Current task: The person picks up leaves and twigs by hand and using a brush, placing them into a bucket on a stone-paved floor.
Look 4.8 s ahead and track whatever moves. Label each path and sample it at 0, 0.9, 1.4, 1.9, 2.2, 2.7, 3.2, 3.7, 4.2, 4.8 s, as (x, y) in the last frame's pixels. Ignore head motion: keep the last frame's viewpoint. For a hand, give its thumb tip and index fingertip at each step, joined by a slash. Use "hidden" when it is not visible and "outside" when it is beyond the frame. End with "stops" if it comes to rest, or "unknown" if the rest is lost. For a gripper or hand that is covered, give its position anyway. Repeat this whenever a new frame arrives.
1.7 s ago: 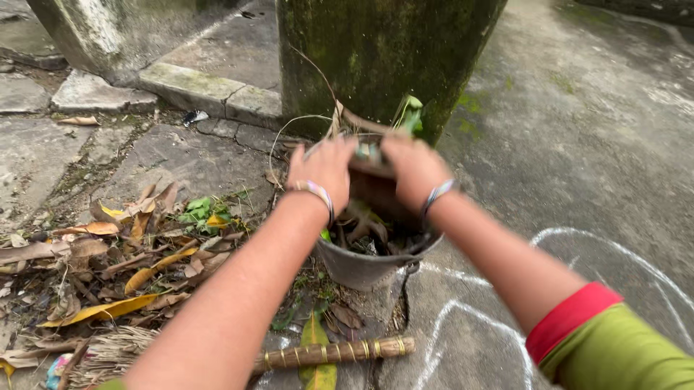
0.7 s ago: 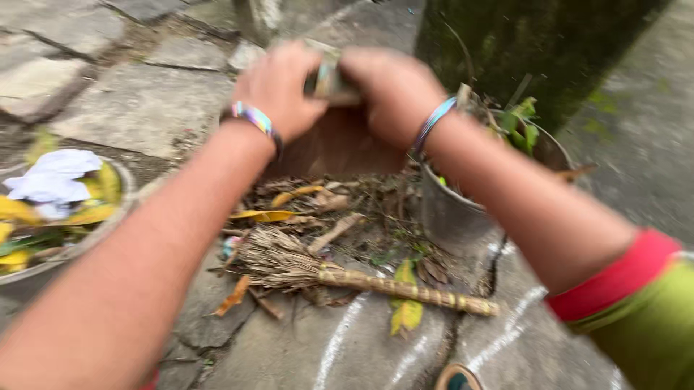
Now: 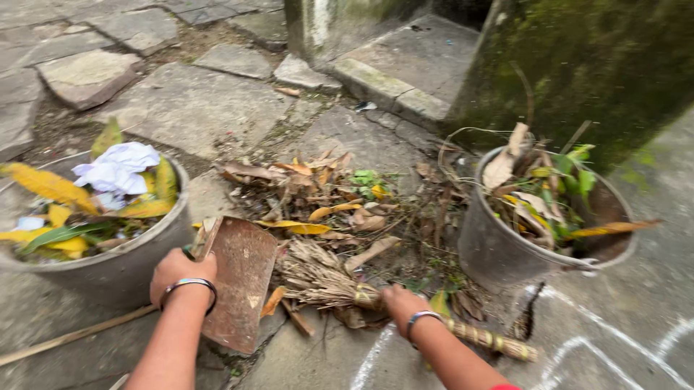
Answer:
rusty metal dustpan: (236, 282) (241, 307) (257, 271) (260, 262) (256, 278) (258, 275) (258, 275) (239, 267) (260, 222) (407, 65)
straw hand broom: (390, 303) (412, 216) (448, 187) (403, 224) (408, 256) (476, 224) (416, 280) (401, 296) (485, 255) outside
bunch of dry leaves and twigs: (320, 211) (320, 211) (320, 211) (307, 224) (293, 247) (305, 240) (299, 250) (280, 263) (306, 227) (484, 99)
small multicolored ball: (267, 244) (267, 244) (267, 244) (265, 226) (253, 248) (261, 242) (259, 243) (232, 244) (266, 188) (435, 41)
left hand: (213, 254)/(188, 258) (213, 304)/(201, 329) (239, 273)/(227, 300) (253, 260)/(220, 281) (246, 270)/(214, 292) (241, 261)/(214, 281) (235, 260)/(212, 276) (235, 268)/(218, 280) (270, 212)/(245, 223) (429, 75)/(390, 85)
right hand: (401, 312)/(391, 300) (394, 227)/(399, 212) (410, 175)/(415, 170) (368, 225)/(363, 214) (385, 258)/(363, 234) (438, 215)/(438, 210) (382, 267)/(375, 255) (365, 287)/(353, 275) (423, 242)/(412, 233) outside/(692, 102)

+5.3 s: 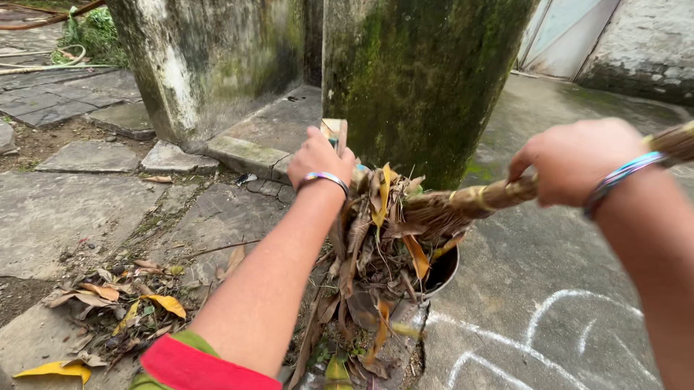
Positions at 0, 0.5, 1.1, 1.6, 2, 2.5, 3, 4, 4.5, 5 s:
rusty metal dustpan: (336, 152) (341, 168) (305, 185) (195, 203) (193, 205) (330, 174) (407, 214) (408, 159) (367, 209) (380, 192)
straw hand broom: (548, 182) (512, 184) (505, 168) (303, 232) (284, 328) (249, 353) stops
bunch of dry leaves and twigs: (380, 227) (381, 247) (389, 215) stops
left hand: (346, 150)/(315, 143) (350, 159)/(323, 151) (306, 157)/(273, 155) (207, 172)/(164, 166) (200, 206)/(162, 193) (337, 175)/(322, 144) (400, 189)/(395, 162) (396, 150)/(400, 121) (363, 212)/(361, 183) (369, 176)/(373, 152)
right hand: (549, 201)/(521, 184) (499, 190)/(468, 187) (505, 189)/(472, 166) (320, 262)/(316, 235) (270, 296)/(278, 263) (342, 173)/(337, 145) (425, 183)/(419, 172) (427, 141)/(421, 132) (379, 195)/(376, 186) (398, 165)/(395, 158)

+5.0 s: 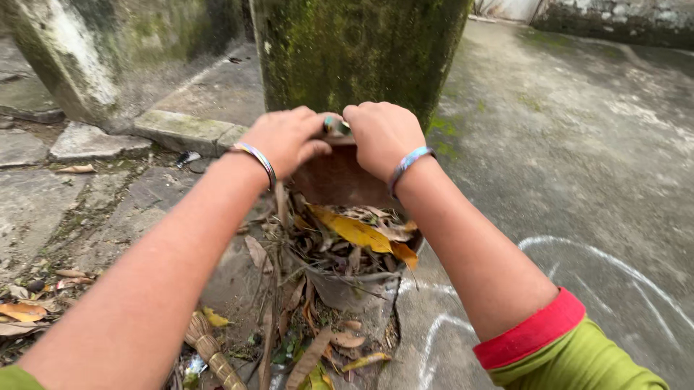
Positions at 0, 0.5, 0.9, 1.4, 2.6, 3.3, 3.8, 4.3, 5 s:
rusty metal dustpan: (342, 173) (352, 212) (362, 156) (362, 209) outside outside outside outside outside
straw hand broom: (211, 352) (211, 352) (211, 352) (211, 352) (211, 352) (211, 352) (214, 358) outside outside
pile of leaf scraps and dirt: (33, 309) (33, 309) (33, 309) (33, 309) (33, 309) (33, 309) (33, 309) (33, 309) (87, 307)
left hand: (327, 156)/(329, 127) (345, 196)/(351, 172) (352, 129)/(356, 105) (351, 200)/(358, 176) (15, 375)/outside outside outside outside outside
right hand: (359, 140)/(355, 132) (372, 198)/(367, 183) (387, 127)/(381, 119) (380, 194)/(372, 176) (23, 342)/(10, 327) outside/(91, 330) (233, 383)/(241, 354) outside/(114, 365) outside/(30, 372)

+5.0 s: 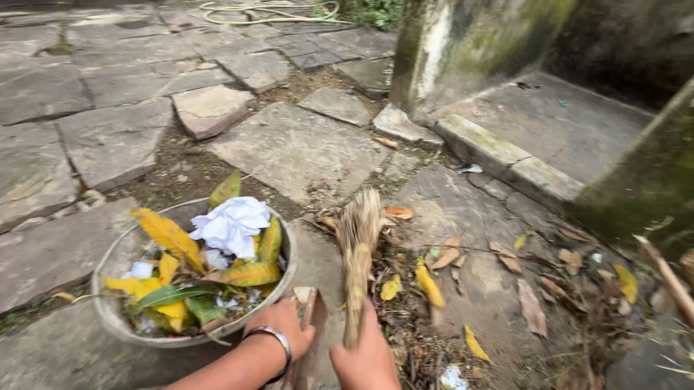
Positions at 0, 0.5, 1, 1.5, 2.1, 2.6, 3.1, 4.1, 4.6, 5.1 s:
rusty metal dustpan: (307, 330) (314, 330) (317, 320) (322, 319) (326, 309) (330, 310) (329, 313) (303, 387) outside outside
straw hand broom: (357, 287) (373, 287) (330, 250) (338, 266) (335, 229) (335, 208) (351, 261) (388, 322) (409, 352) (397, 365)
pile of leaf scraps and dirt: (407, 265) (419, 261) (428, 241) (428, 241) (428, 241) (428, 241) (428, 241) (450, 291) (452, 325) (456, 376)
left hand: (310, 330)/(283, 313) (309, 323)/(280, 304) (307, 321)/(278, 298) (314, 318)/(286, 304) (314, 320)/(282, 288) (319, 323)/(287, 293) (319, 319)/(289, 293) (295, 349)/(265, 342) (304, 355)/(274, 344) (311, 362)/(279, 349)
right hand: (339, 339)/(366, 296) (348, 299)/(370, 277) (318, 249)/(328, 228) (331, 263)/(338, 246) (333, 234)/(339, 213) (334, 211)/(344, 194) (351, 264)/(365, 244) (365, 339)/(383, 302) (397, 370)/(416, 335) (395, 387)/(407, 340)

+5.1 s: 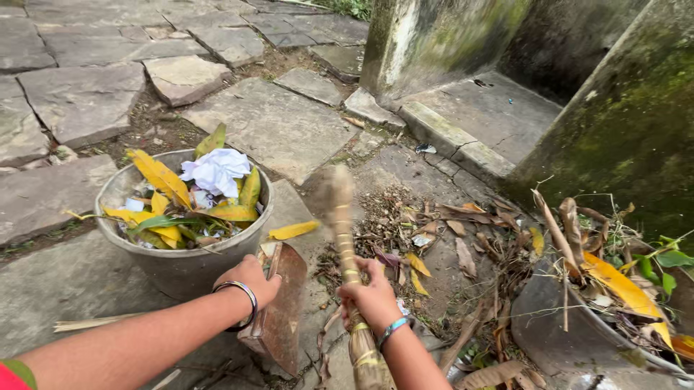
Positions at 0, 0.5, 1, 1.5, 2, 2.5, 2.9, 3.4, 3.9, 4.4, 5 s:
rusty metal dustpan: (276, 309) (287, 281) (304, 228) (317, 226) (324, 232) (326, 242) (326, 246) (316, 244) (312, 202) (311, 187) (316, 234)
straw hand broom: (350, 276) (403, 272) (370, 337) (429, 332) (435, 384) (514, 380) (502, 371) (501, 333) (403, 309) (360, 277) (350, 232)
pile of leaf scraps and dirt: (396, 238) (396, 238) (396, 238) (423, 259) (439, 279) (439, 279) (439, 279) (448, 267) (442, 240) stops
left hand: (279, 276)/(251, 269) (290, 252)/(263, 233) (307, 186)/(273, 170) (318, 191)/(283, 182) (324, 195)/(291, 184) (326, 206)/(299, 197) (329, 213)/(304, 203) (319, 207)/(289, 198) (308, 176)/(272, 167) (311, 172)/(281, 167) (314, 211)/(290, 210)
right hand: (348, 292)/(360, 262) (400, 309)/(412, 278) (372, 346)/(369, 324) (417, 340)/(412, 324) (440, 387)/(423, 360) (496, 385)/(468, 366) (495, 372)/(471, 344) (495, 341)/(466, 317) (399, 307)/(392, 300) (371, 293)/(361, 275) (349, 256)/(351, 225)

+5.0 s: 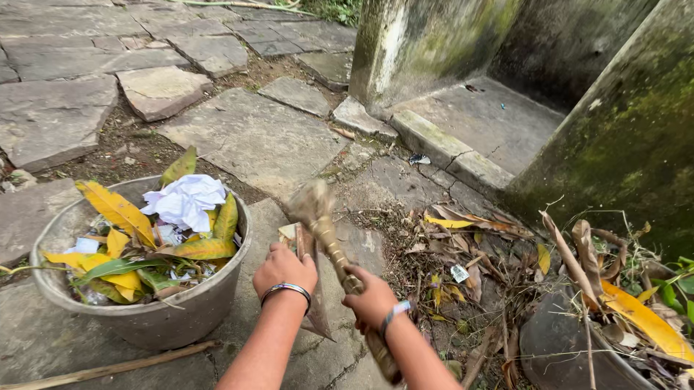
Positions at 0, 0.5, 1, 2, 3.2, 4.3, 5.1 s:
rusty metal dustpan: (309, 282) (307, 314) (318, 330) (377, 328) (367, 340) (364, 336) (354, 343)
straw hand broom: (347, 276) (357, 290) (380, 317) (499, 264) (463, 231) (571, 386) (495, 349)
pile of leaf scraps and dirt: (455, 271) (455, 271) (455, 271) (453, 297) (413, 314) (429, 340) (392, 326)
left hand: (306, 255)/(279, 255) (297, 288)/(268, 291) (297, 315)/(270, 314) (356, 321)/(330, 324) (348, 327)/(324, 330) (352, 339)/(325, 332) (339, 338)/(316, 331)
right hand: (346, 305)/(348, 267) (349, 312)/(359, 281) (381, 361)/(392, 329) (498, 277)/(499, 265) (462, 236)/(464, 224) (567, 389)/(558, 374) outside/(493, 354)

